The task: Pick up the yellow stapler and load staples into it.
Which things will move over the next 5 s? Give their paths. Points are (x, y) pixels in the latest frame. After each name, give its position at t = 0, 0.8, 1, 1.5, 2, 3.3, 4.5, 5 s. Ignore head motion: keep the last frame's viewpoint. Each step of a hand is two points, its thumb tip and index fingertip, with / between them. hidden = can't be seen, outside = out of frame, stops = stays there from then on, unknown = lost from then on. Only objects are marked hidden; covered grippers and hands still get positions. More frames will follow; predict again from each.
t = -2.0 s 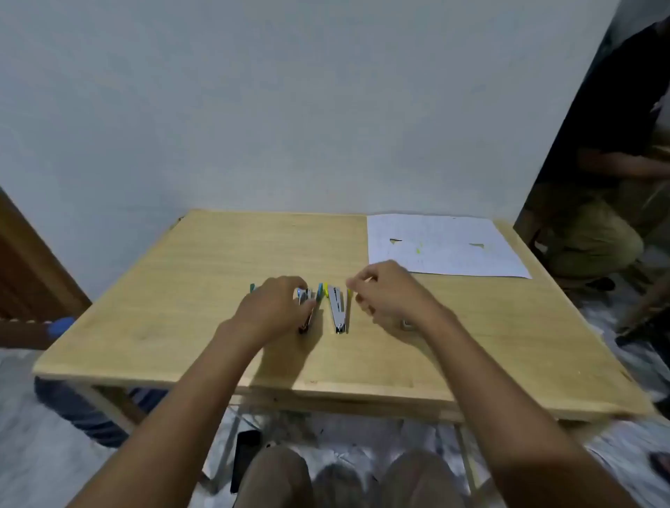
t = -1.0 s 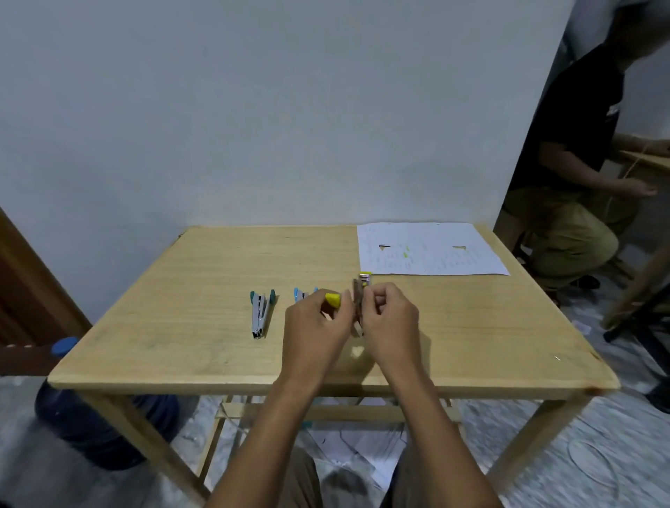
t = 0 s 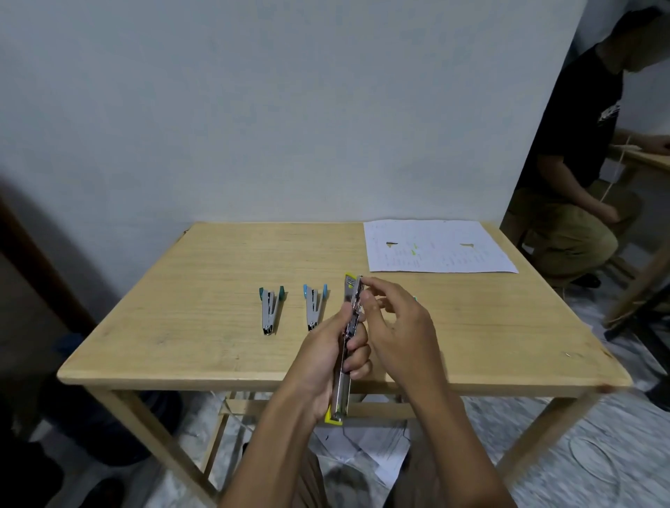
yellow stapler: (347, 346) (324, 339) (330, 343) (333, 342) (332, 344) (330, 344) (330, 286) (330, 336)
left hand: (352, 299)/(372, 310) (322, 295)/(339, 310) (330, 297)/(350, 320) (339, 294)/(361, 292) (330, 297)/(349, 312) (330, 301)/(350, 319) (329, 280)/(334, 305) (336, 306)/(348, 321)
right hand: (365, 294)/(358, 280) (335, 333)/(336, 327) (342, 301)/(340, 272) (332, 290)/(332, 269) (348, 283)/(333, 276) (353, 298)/(324, 292) (372, 308)/(353, 291) (384, 291)/(370, 292)

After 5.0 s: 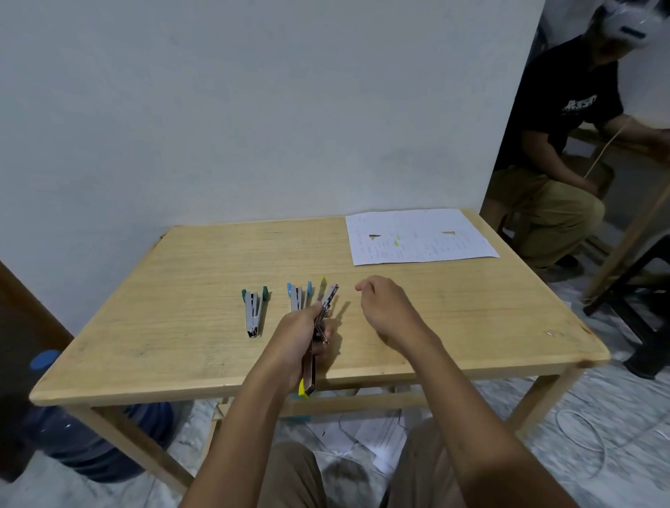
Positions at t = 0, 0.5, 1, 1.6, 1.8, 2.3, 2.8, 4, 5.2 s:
yellow stapler: (316, 333) (335, 303) (337, 304) (313, 330) (313, 330) (313, 330) (313, 330) (337, 335) (338, 338)
green and blue staple box: (395, 300) (395, 300) (394, 305) (396, 311) (395, 311) (403, 313) (393, 314) (413, 307) (413, 307)
left hand: (321, 303)/(334, 317) (332, 312)/(327, 314) (323, 310)/(320, 315) (386, 310)/(381, 300) (388, 310)/(381, 297) (390, 314)/(379, 299) (358, 292)/(347, 276) (349, 291)/(358, 299) (343, 304)/(361, 297)
right hand: (368, 284)/(355, 286) (395, 274)/(383, 276) (398, 309)/(396, 294) (408, 308)/(409, 307) (408, 307)/(406, 305) (406, 316)/(403, 299) (383, 307)/(384, 311) (379, 279)/(382, 276) (345, 292)/(342, 294)

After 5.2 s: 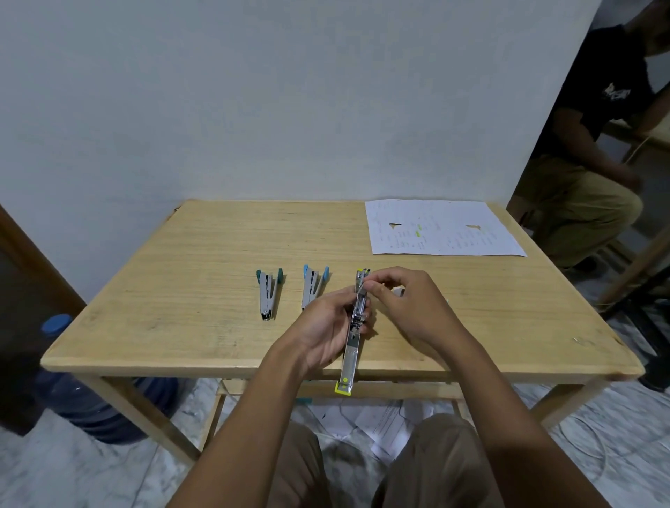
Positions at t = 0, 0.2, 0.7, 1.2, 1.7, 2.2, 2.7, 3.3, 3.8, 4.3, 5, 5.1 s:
right hand: (366, 281)/(362, 283) (366, 280)/(362, 283) (365, 279)/(360, 282) (363, 283)/(359, 283) (371, 302)/(362, 298) (370, 295)/(365, 287) (369, 300)/(362, 288) (371, 290)/(367, 272) (366, 301)/(365, 296) (362, 292)/(363, 295) (361, 303)/(361, 303) (346, 335)/(352, 325)

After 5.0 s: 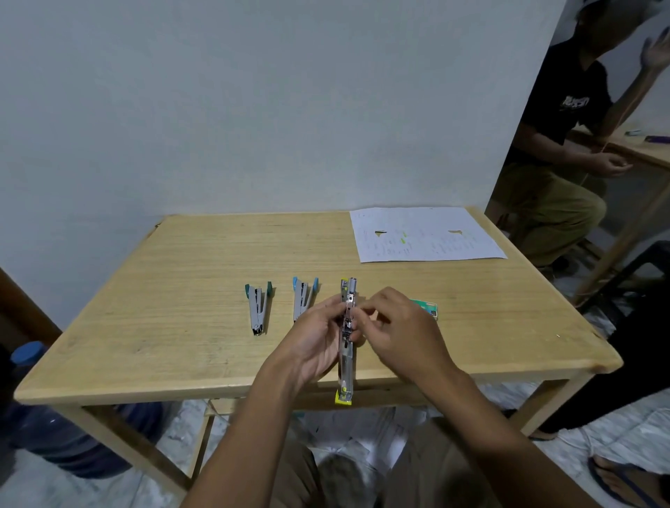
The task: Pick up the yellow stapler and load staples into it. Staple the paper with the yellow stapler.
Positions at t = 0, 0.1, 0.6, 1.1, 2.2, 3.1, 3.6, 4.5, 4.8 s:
yellow stapler: (347, 338) (345, 339) (344, 325) (357, 304) (450, 268) (481, 268) (492, 251) (446, 228) (449, 229)
printed white paper: (422, 234) (422, 234) (422, 234) (422, 234) (422, 234) (424, 232) (399, 212) (392, 207) (383, 234)
left hand: (348, 304)/(365, 298) (346, 304)/(360, 296) (343, 299)/(355, 294) (359, 300)/(375, 292) (368, 242)/(360, 245) (375, 248)/(355, 241) (351, 221)/(359, 213) (370, 212)/(355, 201) (353, 235)/(360, 242)
right hand: (353, 313)/(352, 312) (340, 345)/(345, 335) (349, 368)/(341, 340) (358, 270)/(352, 276) (439, 229)/(432, 254) (473, 231)/(463, 251) (466, 239)/(472, 261) (411, 219)/(401, 221) (418, 210)/(402, 226)

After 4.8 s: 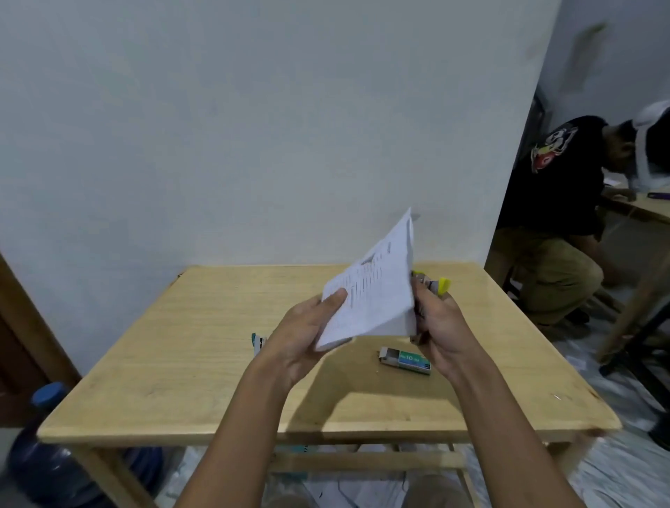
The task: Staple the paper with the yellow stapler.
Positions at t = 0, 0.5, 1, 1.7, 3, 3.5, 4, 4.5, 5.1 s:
yellow stapler: (431, 288) (434, 305) (399, 371) (392, 378) (391, 384) (420, 326) (400, 305) (365, 306) (352, 318)
printed white paper: (374, 290) (364, 293) (331, 323) (332, 330) (336, 340) (351, 345) (324, 301) (252, 287) (241, 283)
left hand: (346, 292)/(354, 297) (309, 279)/(343, 289) (347, 316)/(353, 326) (346, 326)/(349, 336) (343, 330)/(349, 350) (357, 341)/(362, 340) (291, 296)/(294, 295) (226, 278)/(207, 271) (234, 298)/(229, 303)
right hand: (402, 271)/(390, 284) (402, 293)/(400, 301) (385, 329)/(379, 354) (392, 336)/(365, 352) (379, 339)/(371, 353) (384, 312)/(375, 325) (378, 302)/(376, 301) (340, 291)/(340, 291) (335, 318)/(334, 308)

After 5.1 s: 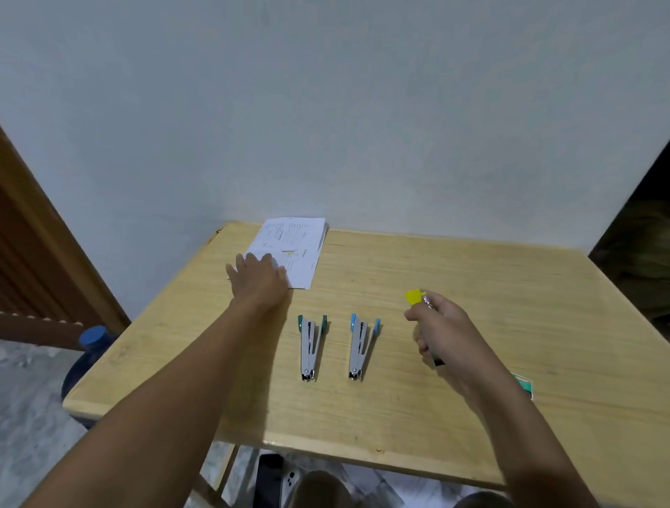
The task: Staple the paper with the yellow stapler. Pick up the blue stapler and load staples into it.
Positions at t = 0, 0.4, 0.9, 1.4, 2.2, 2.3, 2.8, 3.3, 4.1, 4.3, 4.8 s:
yellow stapler: (425, 312) (419, 276) (427, 263) (433, 269) stops
blue stapler: (361, 347) (361, 347) (361, 347) (358, 345) (439, 381) (442, 375) (408, 447) (405, 443) (395, 428) (399, 435) (405, 437)
printed white paper: (287, 250) (278, 261) stops
left hand: (278, 266)/(272, 270) (282, 285)/(285, 294) (284, 285)/(285, 292) (286, 278)/(286, 279) (414, 348)/(423, 390) (398, 366)/(411, 384) (423, 376)/(434, 444) (428, 375)/(455, 431) (410, 365)/(426, 388) (411, 368)/(426, 389) (416, 368)/(432, 391)
right hand: (405, 312)/(402, 297) (421, 279)/(427, 280) (423, 253)/(447, 253) (371, 322)/(384, 336) (476, 328)/(462, 344) (496, 327)/(480, 336) (444, 358)/(446, 343) (434, 372)/(423, 369) (419, 410)/(416, 400) (423, 425)/(418, 411) (432, 422)/(425, 411)

